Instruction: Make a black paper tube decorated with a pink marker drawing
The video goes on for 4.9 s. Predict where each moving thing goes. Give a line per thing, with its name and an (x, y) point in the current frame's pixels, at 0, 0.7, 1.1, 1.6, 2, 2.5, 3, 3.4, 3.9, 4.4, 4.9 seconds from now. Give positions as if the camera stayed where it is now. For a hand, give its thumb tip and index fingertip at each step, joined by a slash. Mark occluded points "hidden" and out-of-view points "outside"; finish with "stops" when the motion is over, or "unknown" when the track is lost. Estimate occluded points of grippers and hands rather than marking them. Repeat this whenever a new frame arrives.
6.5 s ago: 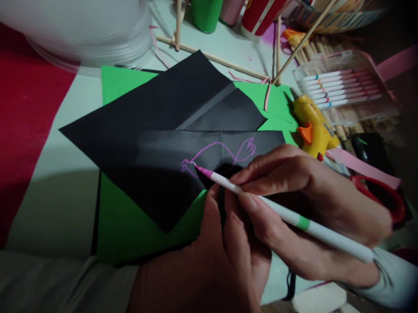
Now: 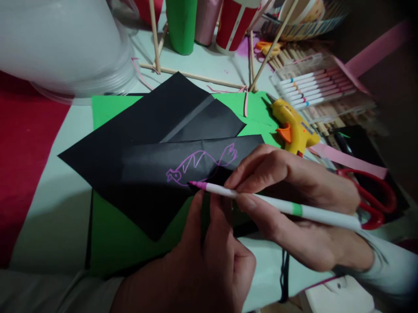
white marker with pink tip: (276, 204) (285, 195) (330, 198) (368, 108) (344, 165) (299, 183) (272, 190) (331, 172) (269, 212) (260, 222) (259, 225)
left hand: (223, 245)/(223, 239) (223, 247)/(220, 237) (222, 243)/(220, 238) (227, 250)/(221, 240) (227, 254)/(223, 237) (226, 252)/(222, 236) (228, 258)/(221, 246) (227, 276)/(219, 253) (160, 282)/(181, 241) (168, 297)/(180, 259) (163, 293)/(178, 256)
right hand: (238, 193)/(248, 211) (244, 180)/(261, 199) (274, 176)/(303, 193) (337, 98)/(348, 107) (296, 153)/(309, 161) (256, 180)/(273, 188) (238, 193)/(248, 194) (299, 167)/(317, 170) (237, 208)/(249, 217) (223, 215)/(230, 228) (222, 219)/(236, 234)

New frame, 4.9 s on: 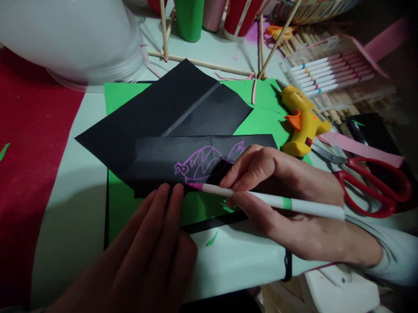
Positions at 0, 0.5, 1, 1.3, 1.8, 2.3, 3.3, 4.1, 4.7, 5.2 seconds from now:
small white marker cap: hidden hidden hidden hidden hidden hidden (169, 206) (177, 213) (179, 214) (182, 219)
left hand: (173, 264)/(186, 233) (175, 262)/(186, 236) (171, 248)/(179, 238) (173, 247)/(179, 238) (176, 248)/(180, 240) (171, 247)/(176, 243) (180, 205)/(178, 214) (182, 210)/(175, 226) (188, 212)/(182, 231) (190, 225)/(187, 238)
right hand: (230, 196)/(244, 207) (239, 189)/(258, 203) (284, 146)/(304, 156) (233, 175)/(251, 175) (224, 177)/(235, 172) (236, 166)/(246, 171) unknown

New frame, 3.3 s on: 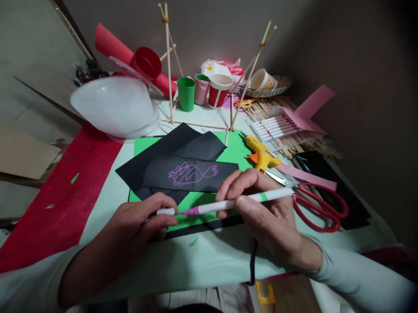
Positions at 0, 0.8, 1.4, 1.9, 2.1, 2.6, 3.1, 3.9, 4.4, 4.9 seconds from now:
white marker with pink tip: (238, 202) (220, 203) (217, 204) (213, 206) (211, 210) (210, 217) (224, 207) (228, 138) (229, 122) (229, 122)
small white marker cap: (166, 212) (171, 217) (171, 218) (173, 221) (173, 222) (173, 235) (174, 210) hidden hidden hidden
black paper strip with pink drawing: (191, 174) (191, 174) (191, 174) (191, 174) (191, 174) (191, 174) (191, 174) (191, 174) (194, 182) (197, 150)
left hand: (173, 211)/(171, 219) (174, 215)/(168, 226) (177, 217)/(173, 230) (177, 225)/(175, 235) (177, 227)/(174, 231) (181, 235)/(173, 249) (173, 202)/(171, 209) (165, 160)/(162, 159) (164, 151)/(157, 155) (131, 99)/(144, 112)
right hand: (237, 200)/(232, 202) (226, 199)/(219, 203) (220, 201)/(217, 204) (219, 202)/(215, 208) (214, 208)/(213, 215) (204, 229)/(204, 229) (227, 202)/(226, 197) unknown

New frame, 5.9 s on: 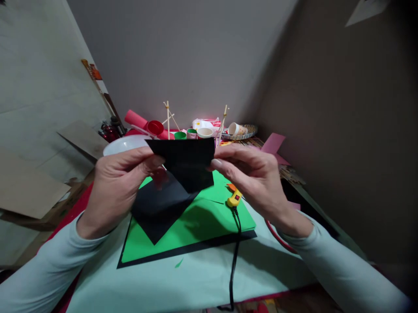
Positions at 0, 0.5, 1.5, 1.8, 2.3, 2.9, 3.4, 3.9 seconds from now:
black paper strip with pink drawing: (187, 162) (185, 205) (184, 190) (189, 191) (192, 193) (191, 203) (187, 207) (186, 206)
left hand: (166, 157)/(170, 165) (172, 177)/(174, 175) (173, 194)/(167, 180) (168, 197)/(173, 183) (170, 197)/(187, 194) (176, 198)/(184, 200) (183, 201)/(182, 201) (183, 207)/(181, 202)
right hand: (210, 162)/(208, 164) (211, 214)/(196, 213) (205, 197)/(214, 208) (205, 197)/(213, 207) (205, 197)/(213, 207) (207, 190)/(211, 177) (207, 200)/(207, 199) (203, 214)/(201, 195)

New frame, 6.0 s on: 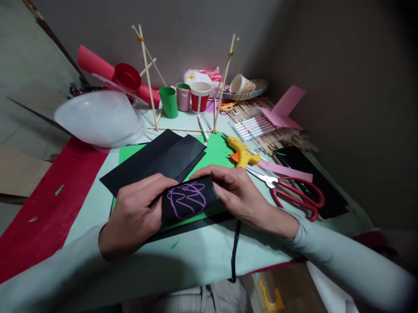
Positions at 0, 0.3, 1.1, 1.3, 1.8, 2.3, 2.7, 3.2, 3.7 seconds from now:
black paper strip with pink drawing: (189, 200) (184, 188) (181, 188) (185, 197) (208, 158) (195, 183) (186, 199) (190, 199) (188, 187)
left hand: (172, 189)/(182, 192) (170, 184)/(177, 188) (171, 182)/(182, 183) (171, 184)/(183, 188) (157, 157)/(169, 169) (166, 166)/(172, 183) (172, 184)/(182, 192) (170, 184)/(179, 194) (171, 183)/(169, 189)
right hand: (204, 183)/(191, 181) (208, 166)/(197, 160) (206, 176)/(197, 162) (203, 181)/(195, 179) (204, 170)/(210, 175) (202, 178)/(200, 178) (209, 185)/(194, 187) (201, 187)/(194, 191) (191, 198)/(195, 203)

